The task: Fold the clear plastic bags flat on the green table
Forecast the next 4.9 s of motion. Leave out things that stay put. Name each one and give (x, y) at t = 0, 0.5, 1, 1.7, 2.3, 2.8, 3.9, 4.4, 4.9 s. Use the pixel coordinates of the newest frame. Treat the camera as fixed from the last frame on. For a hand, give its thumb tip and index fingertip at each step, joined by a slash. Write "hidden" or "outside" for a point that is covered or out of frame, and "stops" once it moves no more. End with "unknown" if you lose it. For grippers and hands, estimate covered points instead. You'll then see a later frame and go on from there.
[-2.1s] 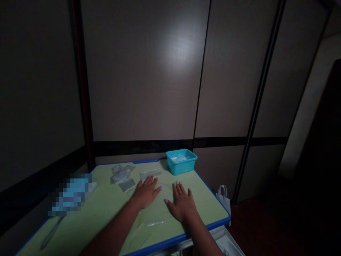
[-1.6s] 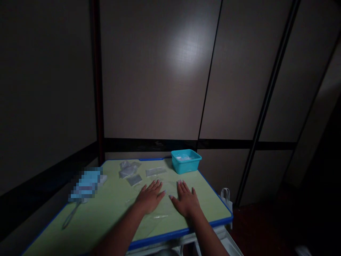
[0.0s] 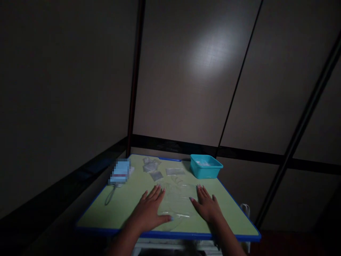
left hand: (170, 220)/(166, 190) (169, 220)/(164, 191) (167, 221)/(165, 193) (167, 207)/(163, 187) (148, 189)/(149, 186) (161, 189)/(164, 193) (158, 190)/(164, 181) (156, 188)/(168, 180) (155, 188)/(169, 184)
right hand: (192, 198)/(198, 187) (193, 197)/(198, 186) (195, 199)/(196, 187) (195, 194)/(197, 185) (203, 194)/(205, 192) (202, 200)/(199, 197) (187, 201)/(174, 193) (188, 200)/(174, 193) (180, 203)/(172, 195)

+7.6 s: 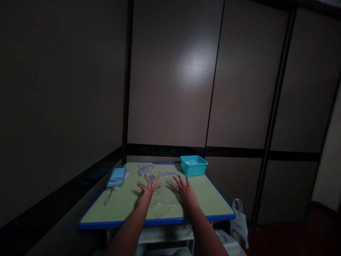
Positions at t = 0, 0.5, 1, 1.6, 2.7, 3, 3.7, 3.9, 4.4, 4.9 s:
right hand: (178, 191)/(170, 183) (189, 188)/(190, 183) (183, 192)/(186, 184) (183, 192)/(187, 184) (182, 194)/(187, 183) (182, 193)/(187, 183) (183, 193)/(188, 184) (186, 190)/(189, 182) (161, 226)/(162, 205) (157, 226)/(157, 205)

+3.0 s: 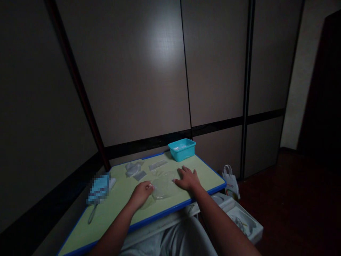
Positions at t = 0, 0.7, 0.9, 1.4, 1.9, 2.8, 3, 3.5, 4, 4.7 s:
left hand: (155, 186)/(153, 191) (148, 191)/(145, 183) (148, 193)/(145, 185) (148, 192)/(148, 188) (139, 200)/(136, 187) (142, 202)/(139, 192) (144, 205)/(142, 189) (143, 206)/(148, 207) (144, 207)/(147, 194) (146, 208)/(148, 196)
right hand: (175, 180)/(179, 169) (175, 180)/(179, 169) (178, 176)/(180, 167) (156, 223)/(155, 200) (152, 224)/(148, 204) (156, 195)/(156, 199) (156, 197)/(155, 191) (156, 197)/(158, 182) (156, 195)/(159, 179) (166, 191)/(165, 181)

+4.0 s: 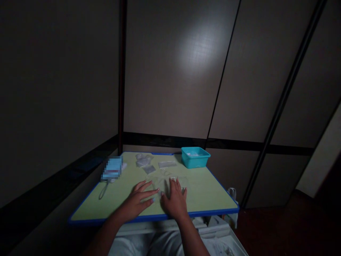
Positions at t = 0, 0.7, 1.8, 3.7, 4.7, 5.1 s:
right hand: (165, 195)/(170, 179) (177, 195)/(177, 183) (166, 220)/(168, 201) (170, 190)/(175, 178) (164, 193)/(169, 182) (164, 191)/(169, 182)

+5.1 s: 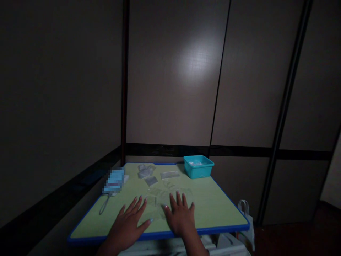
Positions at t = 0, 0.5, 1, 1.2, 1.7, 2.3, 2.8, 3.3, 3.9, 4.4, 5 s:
clear plastic bag: (166, 200) (170, 200) (169, 199) (170, 199) (168, 200) (170, 205) (169, 204) (169, 205) (171, 205) stops
left hand: (149, 221)/(148, 200) (164, 219)/(164, 199) (163, 209)/(162, 196) (163, 209)/(163, 195) (166, 189)/(165, 181) (166, 182)/(165, 181) (167, 182)/(167, 183) (170, 179)/(167, 190) (167, 184)/(169, 183) (172, 189)/(172, 188) (171, 186)/(171, 188)
right hand: (166, 205)/(171, 194) (166, 205)/(172, 193) (172, 202)/(176, 190) (180, 185)/(180, 181) (182, 182)/(182, 182) (176, 188)/(178, 186) (179, 181)/(179, 184) (184, 174)/(180, 184) (197, 170)/(190, 177) unknown

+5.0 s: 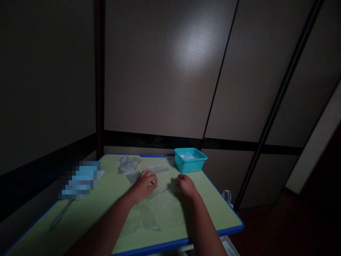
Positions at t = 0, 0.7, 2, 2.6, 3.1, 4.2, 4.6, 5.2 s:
left hand: (158, 184)/(158, 185) (159, 192)/(162, 185) (160, 197)/(162, 185) (158, 187)/(160, 178) (159, 197)/(161, 182) (161, 197)/(162, 184) unknown
right hand: (177, 181)/(176, 185) (178, 187)/(175, 187) (177, 179)/(183, 176) (176, 181)/(183, 175) (172, 193)/(181, 174) (173, 183)/(183, 174) (175, 182)/(183, 173) (182, 180)/(188, 173)

